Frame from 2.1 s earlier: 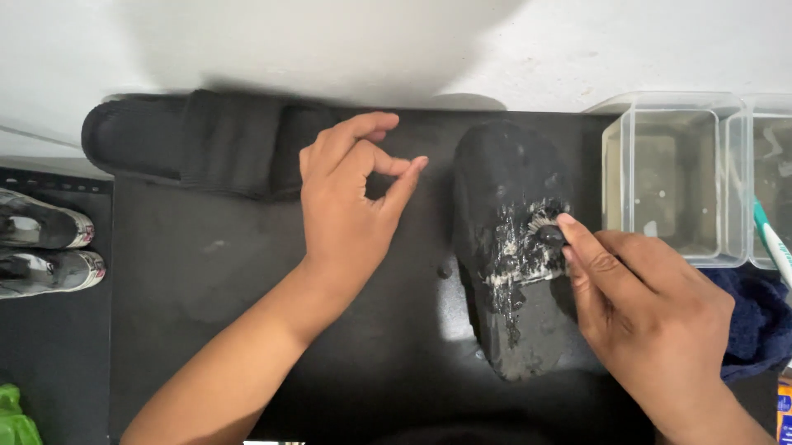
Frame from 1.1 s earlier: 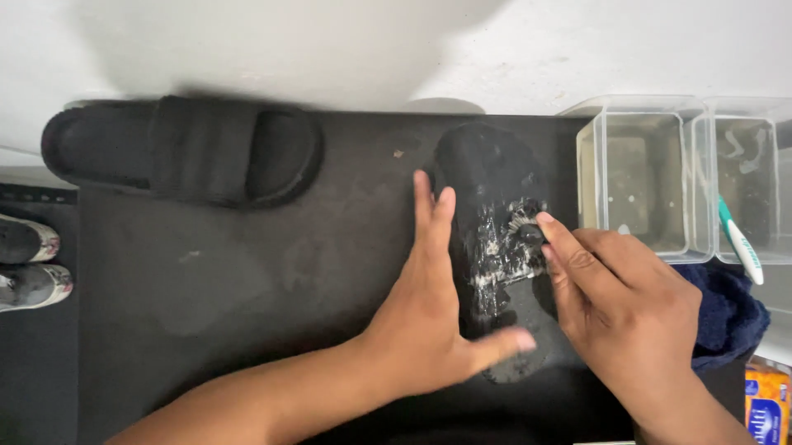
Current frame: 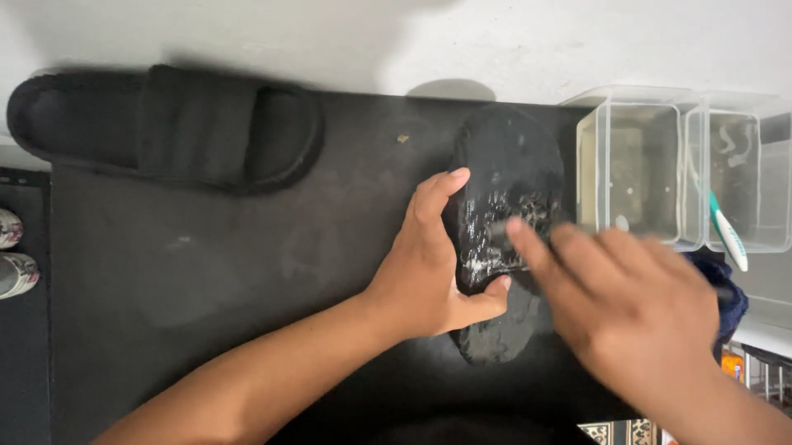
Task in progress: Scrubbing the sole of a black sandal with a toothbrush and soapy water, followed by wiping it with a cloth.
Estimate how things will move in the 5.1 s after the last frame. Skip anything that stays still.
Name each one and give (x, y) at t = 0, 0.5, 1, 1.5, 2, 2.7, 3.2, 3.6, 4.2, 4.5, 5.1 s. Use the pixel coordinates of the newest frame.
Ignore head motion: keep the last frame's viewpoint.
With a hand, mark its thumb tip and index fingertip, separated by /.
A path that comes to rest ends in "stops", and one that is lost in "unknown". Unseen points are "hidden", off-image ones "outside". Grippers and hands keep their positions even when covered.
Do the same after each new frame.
black scrubbing brush: (502, 231) (554, 240) (560, 206) (550, 216) (544, 222) (548, 206) (555, 251) (540, 253) (519, 232) (529, 235) (561, 212)
left hand: (504, 275)/(458, 180) (504, 277)/(461, 181) (505, 275)/(464, 176) (499, 285)/(485, 195) (499, 283)/(485, 194) (499, 285)/(486, 192) (499, 287)/(486, 195) (500, 286)/(487, 196) (512, 290)/(454, 166) stops
right hand: (569, 253)/(518, 224) (603, 244)/(524, 224) (611, 223)/(567, 193) (580, 233)/(558, 207) (617, 250)/(561, 216) (594, 209)/(559, 188) (589, 262)/(565, 237) (592, 270)/(552, 245) (545, 242)/(549, 251) (551, 242)/(557, 240) (575, 224)/(582, 227)

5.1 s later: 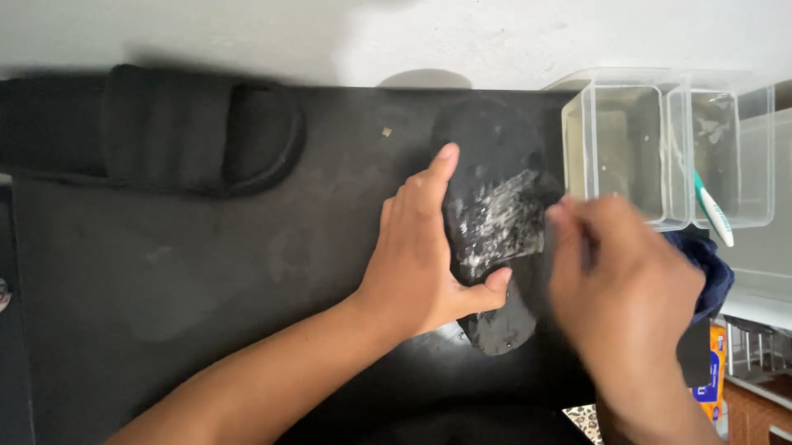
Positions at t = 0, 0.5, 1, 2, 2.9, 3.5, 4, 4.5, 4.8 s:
black scrubbing brush: (551, 200) (494, 204) (479, 231) (521, 239) (548, 259) (545, 227) (554, 223) (559, 197) (557, 214)
right hand: (566, 212)/(572, 214) (514, 199)/(514, 218) (499, 236)/(499, 241) (562, 244)/(538, 246) (558, 264)/(567, 274) (559, 242)/(564, 231) (573, 225)/(580, 243) (574, 199)/(609, 230) (572, 213)/(588, 241)

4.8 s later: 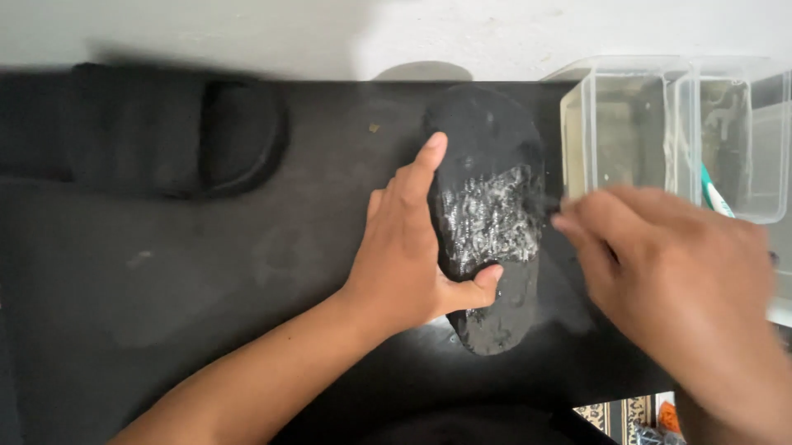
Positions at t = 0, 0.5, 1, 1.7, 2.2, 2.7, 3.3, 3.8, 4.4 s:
black scrubbing brush: (551, 208) (544, 241) (558, 247) (617, 185) (586, 162) (537, 203) (469, 264) (549, 249) (516, 265)
right hand: (567, 206)/(583, 235) (568, 256)/(588, 286) (571, 259)/(582, 270) (588, 201)/(596, 218) (569, 192)/(581, 222) (556, 224)/(524, 213) (504, 271)/(488, 260) (557, 249)/(558, 253) (565, 275)/(537, 255)

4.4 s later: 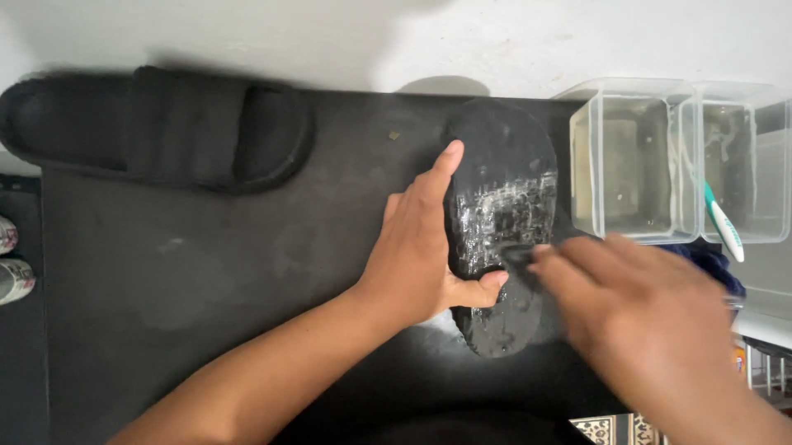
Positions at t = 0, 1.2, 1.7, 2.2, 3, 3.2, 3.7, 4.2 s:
black slide sandal: (500, 226) (499, 226) (508, 229) (506, 230) (358, 131) (359, 127) (405, 140) (409, 138)
black scrubbing brush: (523, 256) (579, 209) (782, 191) (754, 198) stops
dark blue cloth: (712, 266) (712, 266) (712, 266) (712, 266) (537, 272) (515, 184) (517, 204) (529, 188)
left hand: (501, 281)/(449, 151) (500, 286)/(446, 155) (504, 290)/(444, 154) (497, 279)/(448, 149) (376, 221)/(232, 40) (344, 206)/(193, 27) (290, 170)/(227, 99) (362, 186)/(240, 27)
right hand: (568, 282)/(542, 262) (589, 234)/(603, 249) (751, 198)/(754, 189) unknown

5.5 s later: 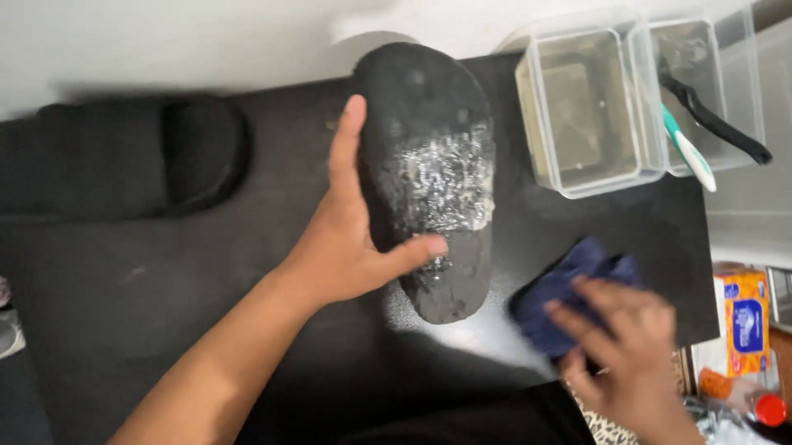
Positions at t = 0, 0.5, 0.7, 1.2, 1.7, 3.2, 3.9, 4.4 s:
black slide sandal: (436, 183) (414, 210) (420, 210) (420, 215) (428, 213) (429, 207) (428, 202) (426, 195)
dark blue cloth: (572, 297) (474, 175) (467, 226) (478, 223) (479, 291) (417, 285) (437, 256) (423, 256)
left hand: (438, 244)/(348, 107) (417, 295)/(355, 120) (420, 289)/(377, 119) (424, 287)/(377, 122) (425, 284)/(386, 124) (417, 322)/(373, 129) stops
right hand: (570, 343)/(554, 306) (502, 205)/(512, 124) (477, 258)/(478, 188) (481, 245)/(478, 163) (493, 309)/(475, 238) (435, 320)/(391, 281) (444, 300)/(411, 241) (422, 272)/(412, 220)

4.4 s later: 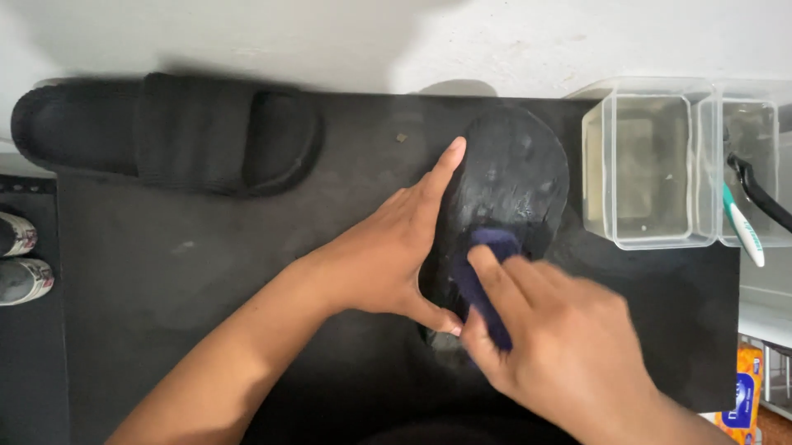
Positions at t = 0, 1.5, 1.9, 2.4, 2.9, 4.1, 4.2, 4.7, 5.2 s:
black slide sandal: (497, 222) (492, 226) (499, 227) (498, 232) (496, 234) (494, 234) (492, 234) (496, 240) (501, 241)
dark blue cloth: (488, 282) (521, 272) (540, 349) (507, 349) (636, 307) (688, 292) stops
green and white toothbrush: (729, 203) (729, 203) (729, 203) (729, 203) (729, 203) (774, 186) (785, 184) (791, 168) (786, 180)
left hand: (463, 338)/(455, 149) (469, 345)/(490, 189) (470, 341)/(489, 190) (466, 343)/(489, 188) (465, 339)/(480, 188) (468, 338)/(479, 188) (466, 340)/(477, 189) (466, 327)/(473, 187) (472, 327)/(487, 194)
right hand: (479, 296)/(481, 244) (525, 303)/(509, 257) (543, 375)/(500, 327) (516, 377)/(478, 338) (676, 342)/(676, 328) outside/(769, 186) outside outside/(782, 211) outside

